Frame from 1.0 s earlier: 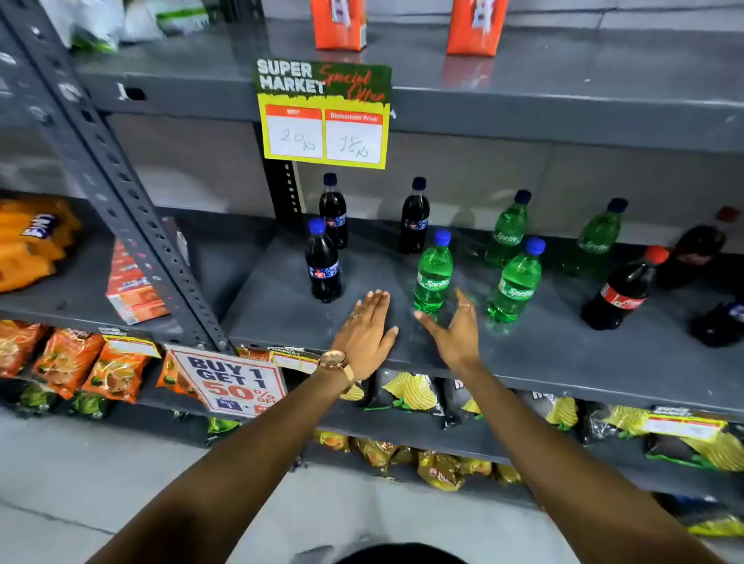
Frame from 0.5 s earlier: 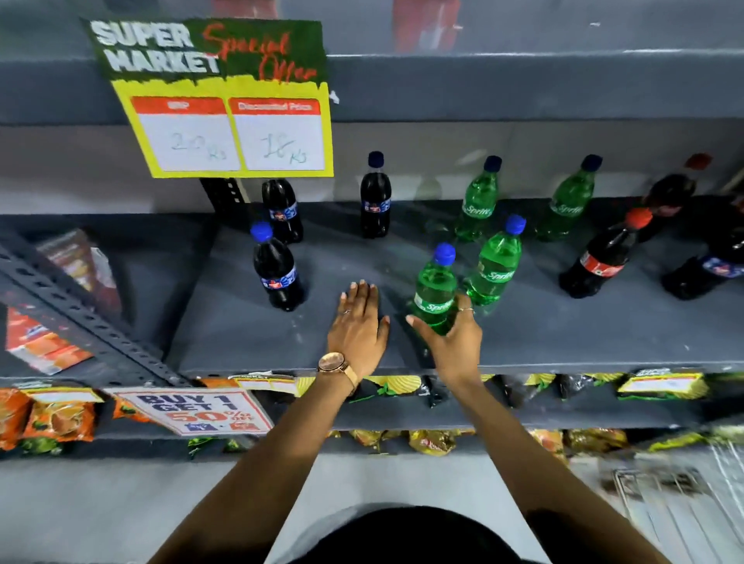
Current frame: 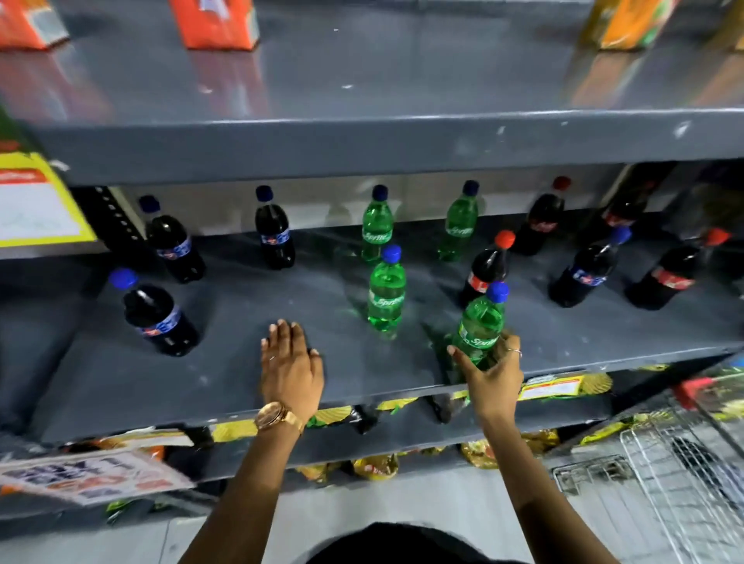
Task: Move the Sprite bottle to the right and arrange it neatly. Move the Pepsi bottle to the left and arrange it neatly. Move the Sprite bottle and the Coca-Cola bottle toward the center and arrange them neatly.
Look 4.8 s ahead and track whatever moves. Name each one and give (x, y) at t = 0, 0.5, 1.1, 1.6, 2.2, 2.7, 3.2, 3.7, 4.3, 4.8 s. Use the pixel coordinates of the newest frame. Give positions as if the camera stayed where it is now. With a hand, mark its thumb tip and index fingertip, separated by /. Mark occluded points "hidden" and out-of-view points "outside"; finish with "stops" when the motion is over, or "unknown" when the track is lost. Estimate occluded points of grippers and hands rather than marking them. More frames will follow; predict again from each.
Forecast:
green Sprite bottle: (480, 327) (464, 303) (446, 288) (446, 288) (446, 288) (446, 288) (446, 288) (446, 288) (446, 288) (488, 289)
Pepsi bottle with blue cap: (587, 272) (587, 272) (587, 272) (585, 278) (419, 349) (290, 303) (286, 300) stops
Coca-Cola bottle with red cap: (486, 271) (486, 271) (486, 271) (486, 271) (486, 271) (486, 271) (486, 271) (486, 271) (486, 280) (582, 280)
left hand: (312, 351)/(291, 324) (316, 351)/(292, 327) (316, 347)/(294, 323) (316, 347)/(294, 323) (301, 354)/(281, 327) (263, 349)/(247, 314) (264, 349)/(244, 316) (283, 378)/(262, 343) (460, 335)/(419, 306) (509, 314)/(474, 302)
right hand: (451, 348)/(486, 331) (441, 328)/(470, 302) (518, 314)/(547, 306) (557, 296)/(586, 287) (397, 381)/(421, 356) (271, 335)/(292, 315) (264, 334)/(292, 307) (329, 349)/(345, 331) (466, 310)/(488, 278) (552, 306)/(570, 294)

